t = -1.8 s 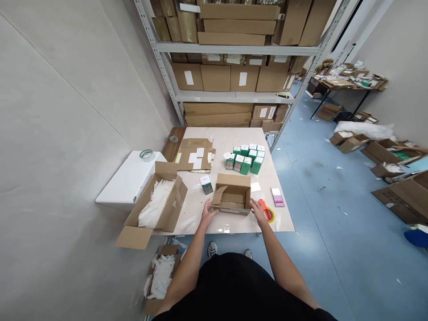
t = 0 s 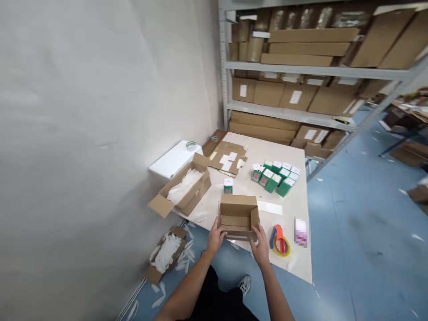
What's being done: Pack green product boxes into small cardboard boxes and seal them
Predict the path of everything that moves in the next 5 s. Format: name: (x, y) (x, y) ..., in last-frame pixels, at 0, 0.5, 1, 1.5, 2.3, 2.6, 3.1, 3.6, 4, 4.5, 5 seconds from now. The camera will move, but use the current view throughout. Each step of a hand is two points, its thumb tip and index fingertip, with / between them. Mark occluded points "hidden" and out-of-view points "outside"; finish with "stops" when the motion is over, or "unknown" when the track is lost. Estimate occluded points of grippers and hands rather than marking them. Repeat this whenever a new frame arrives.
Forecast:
small cardboard box: (238, 218) (209, 217) (206, 222) (208, 220) (207, 222) (210, 222) (225, 217) (250, 216) (253, 213) (245, 213) (245, 214)
white foam wrap sheet: hidden hidden hidden hidden (183, 194) (179, 189) (203, 183) (248, 215) (251, 212) (252, 207) (247, 216)
left hand: (225, 233)/(226, 233) (198, 236)/(199, 237) (191, 239)/(193, 239) (191, 238)/(193, 238) (192, 239)/(194, 240) (194, 239)/(197, 241) (209, 236)/(211, 236) (232, 231)/(234, 230) (235, 225)/(237, 225) (224, 210)/(229, 201) (219, 185)/(218, 178)
right hand: (251, 238)/(251, 227) (208, 215)/(208, 206) (178, 201)/(175, 195) (176, 203)/(174, 198) (174, 198)/(174, 197) (181, 193)/(173, 194) (203, 199)/(198, 199) (243, 229)/(245, 219) (254, 219)/(254, 210) (236, 200)/(239, 194) (222, 182)/(224, 182)

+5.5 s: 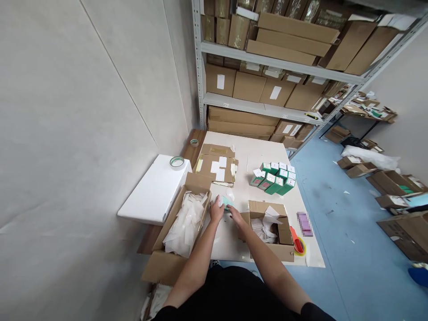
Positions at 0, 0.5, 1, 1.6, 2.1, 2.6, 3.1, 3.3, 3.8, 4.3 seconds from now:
small cardboard box: (267, 230) (267, 230) (267, 230) (271, 224) (269, 229) (241, 226) (236, 224) (235, 225) (235, 224) (245, 224)
green product box: (226, 204) (242, 198) (259, 216) (245, 217) stops
small translucent wrap sheet: hidden hidden hidden hidden hidden hidden hidden hidden (194, 204) (235, 198)
left hand: (223, 203)/(218, 195) (232, 198)/(227, 189) (261, 218)/(253, 206) (264, 247)/(258, 231) (262, 249)/(259, 249) (238, 250)/(236, 247) (228, 248)/(228, 250) (223, 248)/(225, 247) (225, 251)/(226, 250) (236, 242)/(237, 242)
right hand: (229, 206)/(226, 204) (255, 201)/(253, 197) (289, 221)/(289, 212) (299, 234)/(294, 222) (291, 235)/(284, 220) (244, 234)/(239, 217) (196, 221)/(184, 216) (192, 222)/(180, 218) (191, 215)/(190, 217) (243, 205)/(242, 203)

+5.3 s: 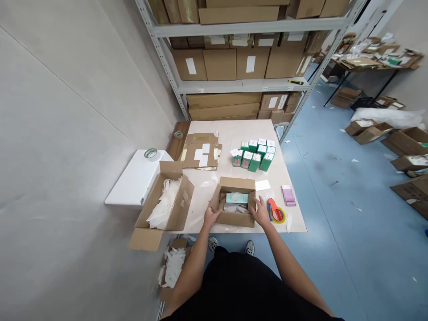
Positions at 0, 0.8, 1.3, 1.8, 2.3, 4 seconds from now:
right hand: (251, 206)/(252, 198) (262, 228)/(254, 212) (259, 216)/(255, 209) (256, 208)/(261, 206) (256, 208)/(263, 204) (268, 215)/(271, 213)

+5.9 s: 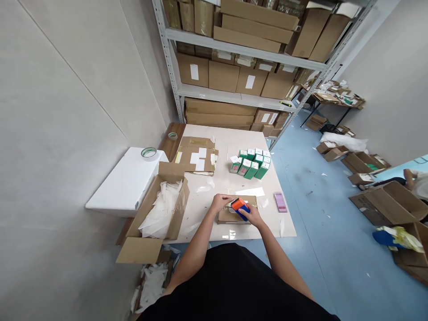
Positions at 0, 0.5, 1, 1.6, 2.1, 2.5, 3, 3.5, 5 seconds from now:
orange and blue tape dispenser: hidden (242, 207) (247, 207) (252, 207) (246, 205) (247, 206) (247, 205) (248, 209) (265, 207)
left hand: (234, 199)/(233, 200) (236, 197)/(233, 191) (237, 199)/(236, 200) (215, 197)/(216, 198) (213, 207)/(213, 208) (219, 207)/(217, 209) (219, 206)/(219, 209) (215, 211)/(209, 205) (230, 216)/(223, 201)

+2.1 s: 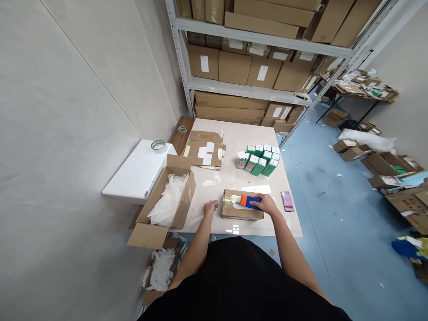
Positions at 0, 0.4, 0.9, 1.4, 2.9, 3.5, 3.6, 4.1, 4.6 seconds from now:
small cardboard box: (242, 205) (242, 205) (243, 205) (243, 205) (243, 204) (243, 203) (242, 203) (234, 201) (222, 198)
orange and blue tape dispenser: (250, 202) (251, 202) (251, 201) (252, 205) (269, 204) (280, 206) (279, 206) (265, 206) (235, 194)
left hand: (218, 201)/(218, 202) (223, 201)/(222, 203) (223, 200)/(223, 203) (219, 204)/(213, 198) (234, 211)/(227, 195) (233, 210)/(226, 195) (232, 209)/(226, 194) (221, 207)/(216, 192) (206, 195)/(205, 189)
right hand: (252, 202)/(254, 200) (251, 202)/(253, 200) (252, 202)/(257, 202) (253, 204)/(260, 207) (270, 203)/(277, 206) (280, 206)/(288, 208) (279, 206)/(288, 209) (267, 204)/(275, 209) (236, 193)/(244, 198)

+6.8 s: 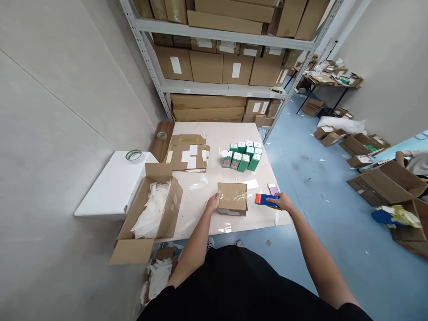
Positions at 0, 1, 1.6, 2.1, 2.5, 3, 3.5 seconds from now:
small cardboard box: (232, 199) (218, 202) (236, 202) (237, 200) (234, 200) (224, 198) (209, 196)
orange and blue tape dispenser: (266, 200) (214, 199) (235, 198) (271, 203) (271, 205) (248, 200) (215, 192)
left hand: (219, 191)/(221, 195) (204, 195)/(204, 194) (223, 195)/(222, 193) (224, 194)/(222, 193) (221, 194)/(219, 193) (205, 194)/(205, 193) (195, 185)/(195, 183)
right hand: (266, 199)/(275, 202) (214, 197)/(222, 196) (236, 198)/(243, 199) (270, 203)/(278, 204) (270, 204)/(278, 207) (250, 199)/(257, 204) (214, 192)/(223, 193)

